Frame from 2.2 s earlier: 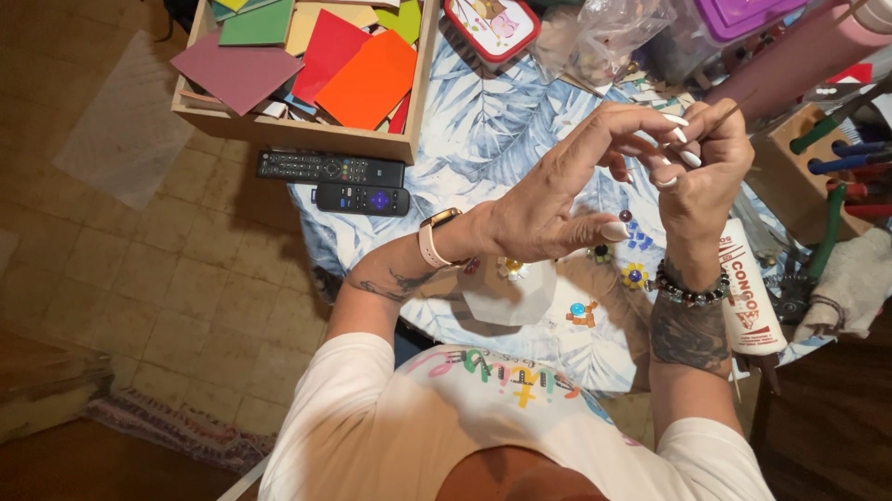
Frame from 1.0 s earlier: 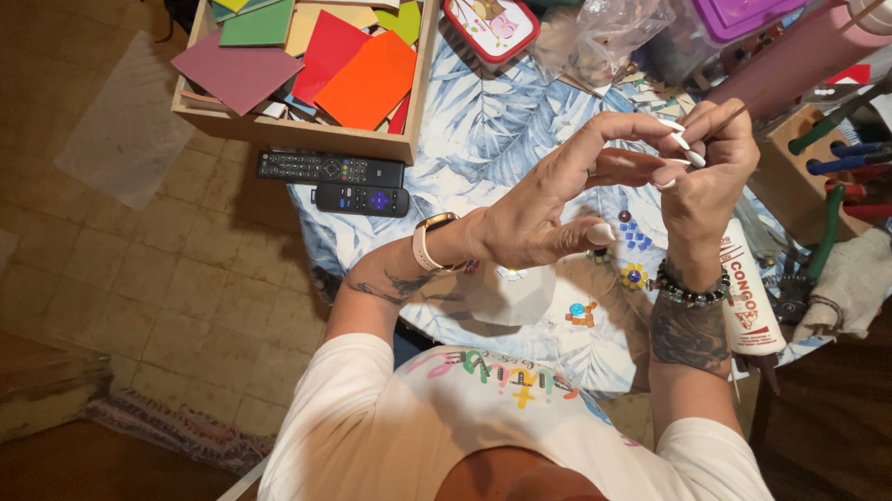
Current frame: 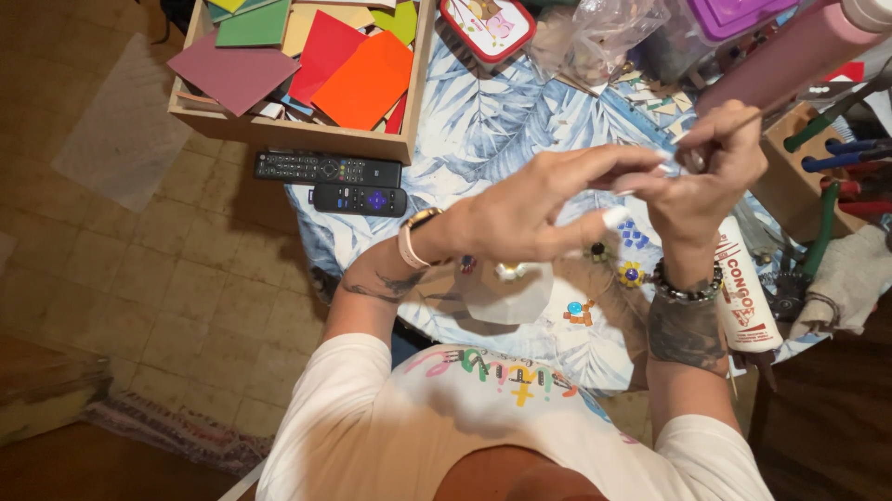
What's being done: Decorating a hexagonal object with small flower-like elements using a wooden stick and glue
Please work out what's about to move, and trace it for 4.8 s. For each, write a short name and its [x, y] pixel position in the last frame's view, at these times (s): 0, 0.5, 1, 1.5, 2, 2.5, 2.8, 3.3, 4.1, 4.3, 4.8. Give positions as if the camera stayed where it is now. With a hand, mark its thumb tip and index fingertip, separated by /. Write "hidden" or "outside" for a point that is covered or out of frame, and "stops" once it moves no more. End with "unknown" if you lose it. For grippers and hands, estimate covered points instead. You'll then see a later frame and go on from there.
long wooden skewer stick: [739, 125] [600, 207] [639, 229] [703, 205] [702, 207] [730, 128] [614, 144] [580, 101] [643, 82] [650, 83] [669, 82]
left hand: [617, 217]/[658, 154] [595, 194]/[577, 202] [607, 200]/[574, 216] [607, 208]/[569, 230] [611, 228]/[574, 246] [599, 214]/[587, 233] [606, 158]/[603, 172] [612, 253]/[635, 196] [563, 246]/[628, 167] [569, 241]/[621, 161] [574, 247]/[625, 160]
right hand: [624, 183]/[687, 139] [565, 206]/[646, 161] [581, 210]/[634, 166] [566, 199]/[630, 172] [574, 223]/[637, 169] [570, 241]/[635, 167] [743, 147]/[594, 186] [714, 134]/[628, 181] [701, 157]/[611, 154] [704, 154]/[612, 150] [693, 171]/[622, 146]

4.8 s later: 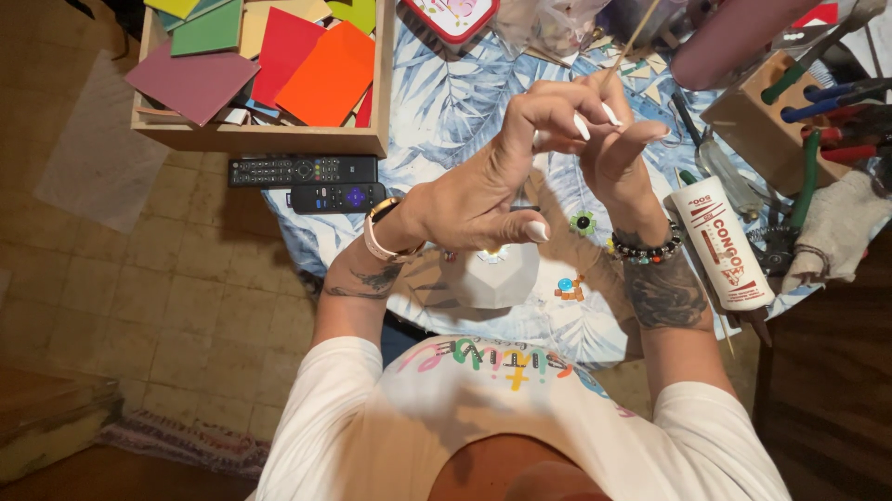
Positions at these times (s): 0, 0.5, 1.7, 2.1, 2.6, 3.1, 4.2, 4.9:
long wooden skewer stick: [630, 45] [635, 46] [636, 48] [639, 49] [667, 44] stops
left hand: [537, 228]/[582, 132] [540, 249]/[597, 144] [510, 216]/[575, 123] [523, 230]/[581, 129] [542, 237]/[585, 134] [546, 244]/[583, 135] [509, 206]/[570, 131] [519, 216]/[576, 146]
right hand: [661, 135]/[592, 116] [625, 151]/[593, 112] [589, 169]/[570, 107] [611, 180]/[589, 118] [634, 166]/[621, 103] [634, 169]/[620, 105] [615, 177]/[616, 109] [617, 192]/[613, 117]

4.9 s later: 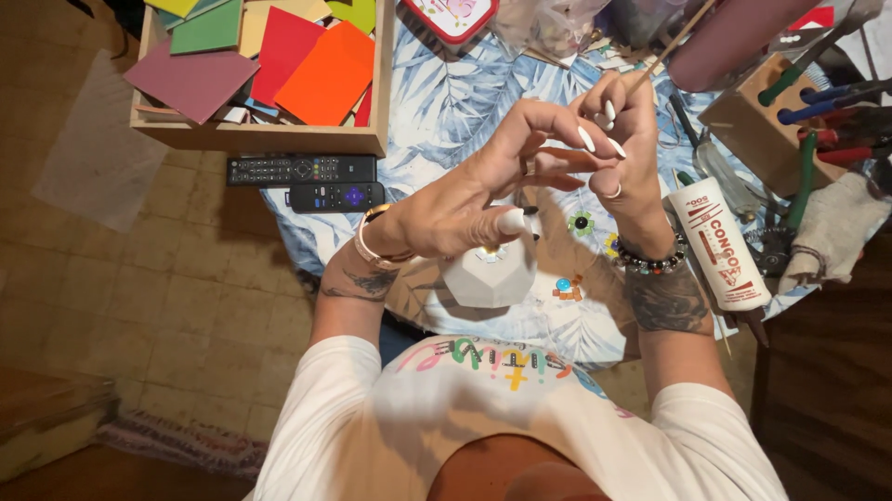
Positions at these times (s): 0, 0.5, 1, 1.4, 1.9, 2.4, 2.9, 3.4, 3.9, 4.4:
long wooden skewer stick: [672, 46] [671, 129] [671, 189] [665, 254] [684, 281] [677, 348] [625, 393] [617, 395] [626, 380] [651, 382]
gray hexagonal pot with mosaic flowers: [488, 264] [488, 264] [488, 264] [491, 260] [502, 271] [507, 271] [507, 273] [504, 273] stops
left hand: [520, 216]/[577, 147] [434, 309]/[459, 194] [481, 334]/[461, 220] [490, 307]/[469, 217] [494, 311]/[490, 241] [499, 315]/[490, 242] [507, 315]/[490, 244] [504, 311]/[487, 244] [509, 322]/[487, 244] [497, 311]/[483, 242]
right hand: [618, 193]/[614, 118] [656, 122]/[608, 109] [621, 211]/[611, 213] [620, 234]/[593, 221] [586, 271]/[564, 269] [568, 307]/[553, 302] [534, 322]/[526, 310] [529, 321]/[522, 307] [538, 317]/[518, 317] [544, 316]/[536, 310]

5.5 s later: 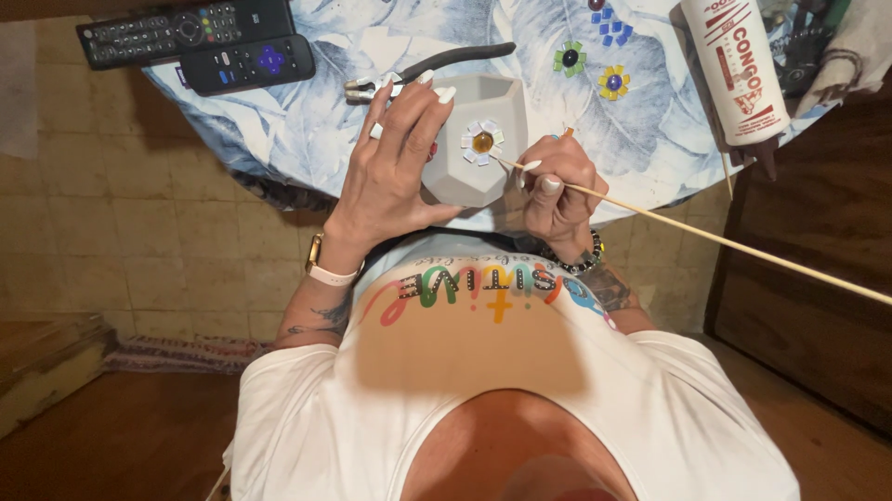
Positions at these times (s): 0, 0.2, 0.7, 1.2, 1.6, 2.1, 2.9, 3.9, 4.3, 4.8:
long wooden skewer stick: [693, 230] [683, 229] [683, 230] [673, 238] [688, 225] [694, 215] [695, 208] [671, 233] [669, 238] [686, 221]
right hand: [548, 178]/[534, 174] [547, 176]/[534, 172] [547, 178]/[531, 171] [541, 180]/[528, 173] [547, 178]/[532, 171] [558, 159]/[541, 150] [562, 158]/[545, 149] [535, 160]/[522, 151] [535, 159]/[519, 149] [527, 160]/[512, 150]

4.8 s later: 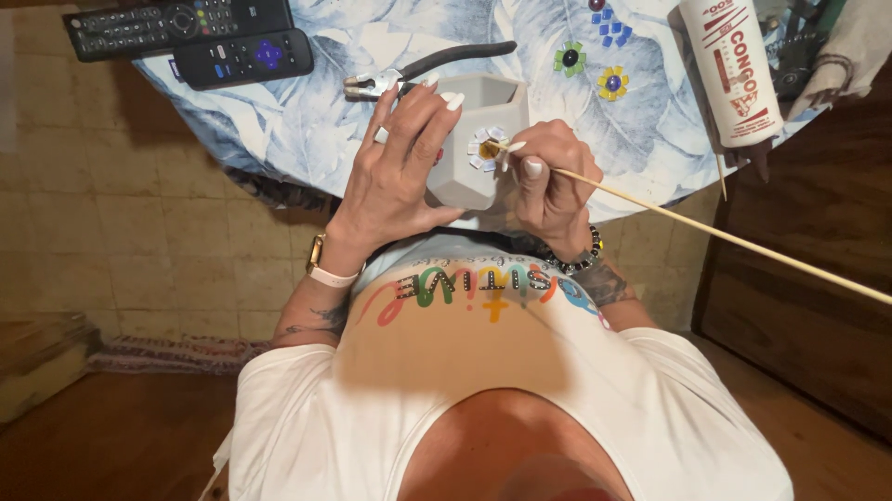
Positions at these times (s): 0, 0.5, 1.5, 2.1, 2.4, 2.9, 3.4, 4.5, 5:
long wooden skewer stick: [693, 221] [666, 234] [680, 217] [671, 237] [671, 238] [716, 189] [690, 228] [713, 213] [700, 227]
left hand: [479, 199]/[452, 109] [477, 200]/[451, 107] [472, 195]/[451, 107] [477, 195]/[450, 109] [476, 196]/[449, 109] [471, 191]/[449, 109] [483, 196]/[467, 112] stops
right hand: [535, 159]/[518, 149] [523, 160]/[508, 153] [523, 158]/[507, 152] [516, 171]/[505, 170] [516, 173]/[507, 172] [583, 172]/[564, 171] [553, 187]/[536, 185] [578, 179]/[557, 174] [567, 181]/[546, 174]

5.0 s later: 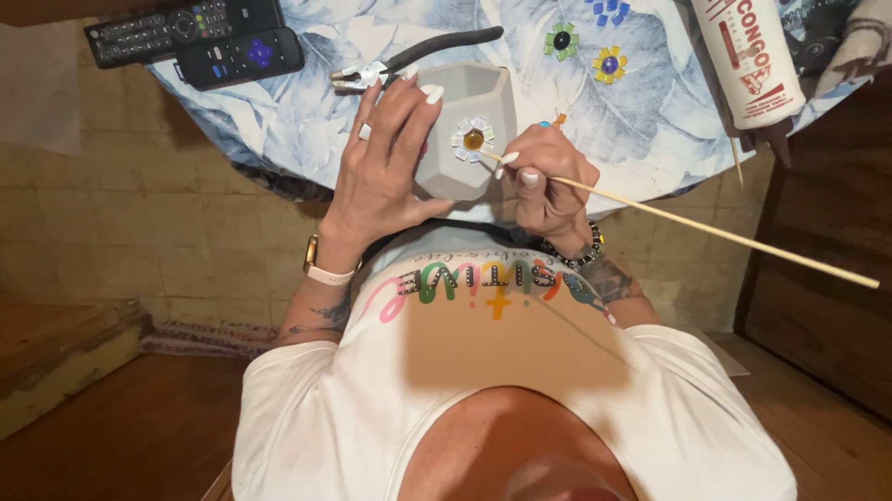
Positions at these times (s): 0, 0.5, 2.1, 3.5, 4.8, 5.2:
long wooden skewer stick: [672, 216] [650, 221] [711, 173] [771, 178] [706, 115] [695, 104]
gray hexagonal pot with mosaic flowers: [464, 132] [462, 134] [450, 135] outside hidden hidden
left hand: [460, 181]/[435, 105] [467, 188]/[434, 103] [445, 186]/[413, 95] [421, 43]/outside unknown
right hand: [530, 169]/[513, 162] [502, 162]/[490, 156] [590, 138]/[569, 135] [628, 150]/[605, 150] [565, 108]/[548, 115] [557, 103]/[544, 109]

